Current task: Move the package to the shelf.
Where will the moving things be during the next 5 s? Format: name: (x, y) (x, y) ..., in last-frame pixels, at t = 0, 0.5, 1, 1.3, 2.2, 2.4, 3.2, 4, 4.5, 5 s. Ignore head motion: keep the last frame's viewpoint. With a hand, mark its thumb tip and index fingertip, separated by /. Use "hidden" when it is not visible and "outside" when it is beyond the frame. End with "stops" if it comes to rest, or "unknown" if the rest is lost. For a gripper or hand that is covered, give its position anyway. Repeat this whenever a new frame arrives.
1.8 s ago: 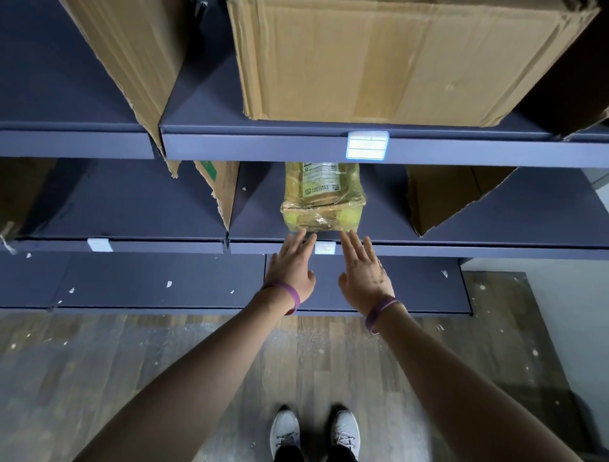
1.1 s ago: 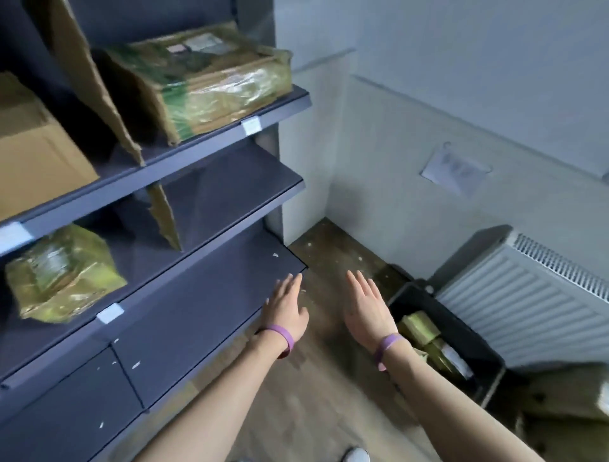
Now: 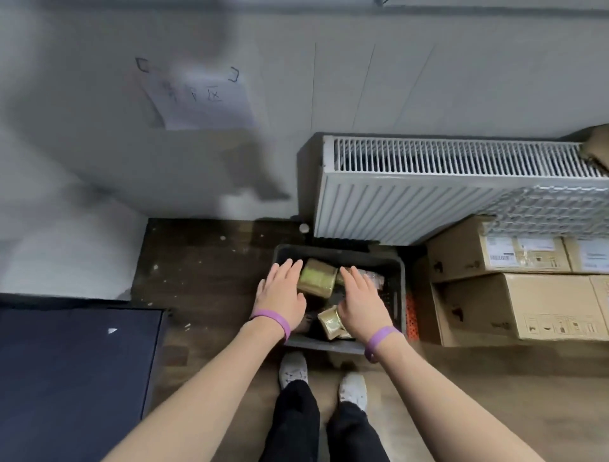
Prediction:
brown box with yellow tape and white label: (318, 278) (318, 278) (318, 279) (314, 270) (274, 115) (289, 107) (296, 108) (253, 41) (193, 50) (155, 103)
left hand: (299, 288)/(298, 256) (309, 289)/(308, 271) (307, 292)/(306, 274) (301, 290)/(299, 266) (224, 108)/(216, 79) (239, 150)/(207, 48) (244, 174)/(266, 105) (239, 150)/(214, 109) (128, 139)/(105, 98) (61, 173)/(34, 136)
right hand: (343, 298)/(344, 264) (328, 295)/(332, 275) (324, 304)/(327, 278) (323, 298)/(325, 268) (318, 114)/(317, 97) (330, 159)/(343, 58) (372, 62)/(381, 105) (282, 137)/(331, 54) (220, 80)/(278, 15) (167, 21)/outside

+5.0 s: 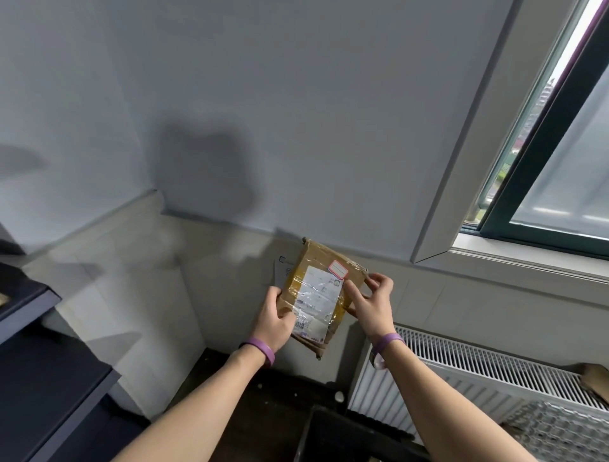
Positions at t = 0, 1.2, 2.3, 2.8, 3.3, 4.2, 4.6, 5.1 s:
brown box with yellow tape and white label: (321, 296) (267, 338) hidden hidden hidden hidden hidden hidden
left hand: (288, 315)/(289, 302) (245, 389)/(225, 326) unknown
right hand: (345, 282)/(368, 273) (303, 319)/(309, 324) unknown

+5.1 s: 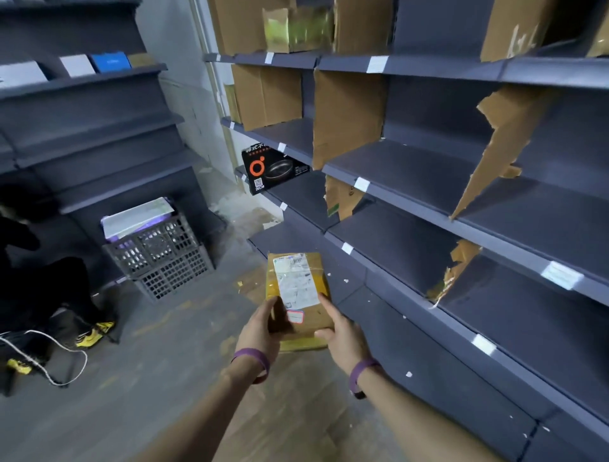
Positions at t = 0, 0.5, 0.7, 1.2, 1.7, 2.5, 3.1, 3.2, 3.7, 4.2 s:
brown box with yellow tape and white label: (297, 297) (247, 251) (235, 235) (221, 208) (247, 179) (281, 181) (288, 185) (287, 184) (290, 185) (294, 185)
left hand: (277, 333)/(276, 298) (235, 278)/(232, 253) (220, 259)/(221, 237) (203, 222)/(209, 206) (233, 189)/(238, 177) (267, 187)/(277, 178) (276, 188)/(285, 179) (272, 189)/(279, 180) (265, 198)/(276, 189) (271, 195)/(282, 188)
right hand: (319, 335)/(318, 296) (264, 277)/(265, 247) (246, 258)/(250, 231) (226, 227)/(234, 207) (242, 186)/(256, 181) (273, 190)/(284, 177) (284, 194)/(295, 181) (283, 198)/(295, 184) (278, 209)/(286, 195) (285, 205)/(293, 193)

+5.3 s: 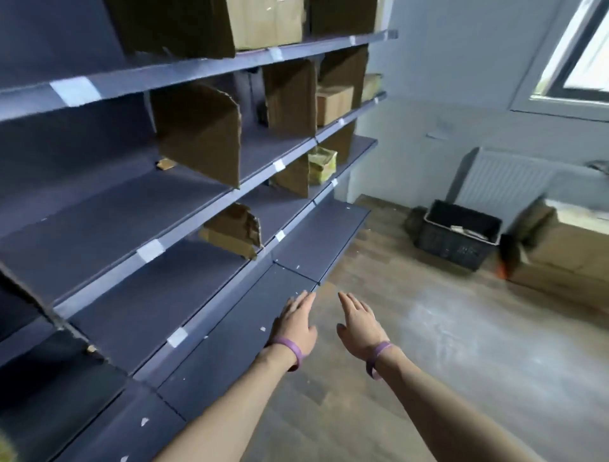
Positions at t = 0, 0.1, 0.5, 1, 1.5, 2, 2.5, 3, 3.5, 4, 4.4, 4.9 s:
left hand: (311, 321)/(313, 288) (346, 313)/(348, 282) (420, 280)/(427, 256) (446, 217)/(453, 201) (465, 189)/(470, 178) (482, 158)/(482, 150) (487, 147)/(487, 141) (493, 145)/(494, 141) (493, 163)/(492, 161) (470, 215)/(470, 213) (466, 234)/(470, 229) (465, 222)/(469, 219)
right hand: (340, 324)/(340, 290) (374, 319)/(376, 286) (448, 290)/(453, 263) (471, 224)/(480, 207) (487, 198)/(494, 185) (499, 164)/(505, 156) (503, 157)/(511, 151) (512, 152)/(517, 149) (509, 173)/(510, 172) (483, 222)/(484, 220) (481, 238)/(482, 232) (485, 230)/(486, 223)

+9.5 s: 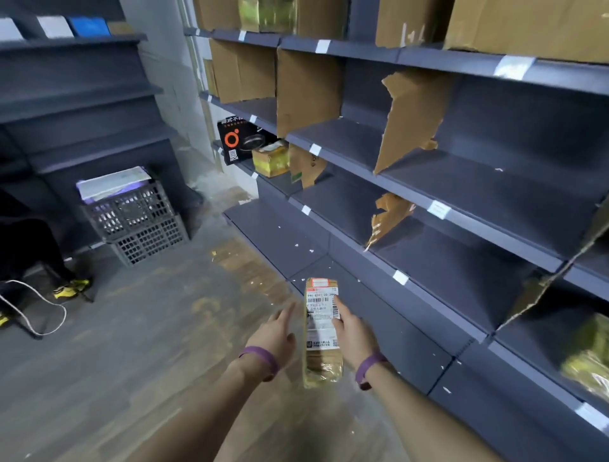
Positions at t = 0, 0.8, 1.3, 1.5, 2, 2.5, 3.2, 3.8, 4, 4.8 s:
narrow brown box with barcode label: (323, 331) (247, 240) (257, 220) (271, 212) (280, 207) (283, 193) (312, 187) (311, 189) (311, 188) (319, 188)
left hand: (289, 332)/(294, 297) (219, 234)/(223, 216) (237, 210)/(245, 197) (249, 201)/(257, 189) (270, 200)/(279, 189) (272, 195)/(284, 189) (303, 188)/(314, 182) (303, 192)/(311, 188) (296, 197)/(304, 192) (300, 198)/(313, 191)
right hand: (337, 318)/(335, 293) (255, 232)/(258, 218) (267, 213)/(272, 201) (281, 207)/(286, 197) (290, 201)/(295, 193) (293, 189)/(298, 182) (316, 188)/(325, 180) (312, 186)/(327, 187) (305, 193)/(320, 194) (309, 203)/(319, 192)

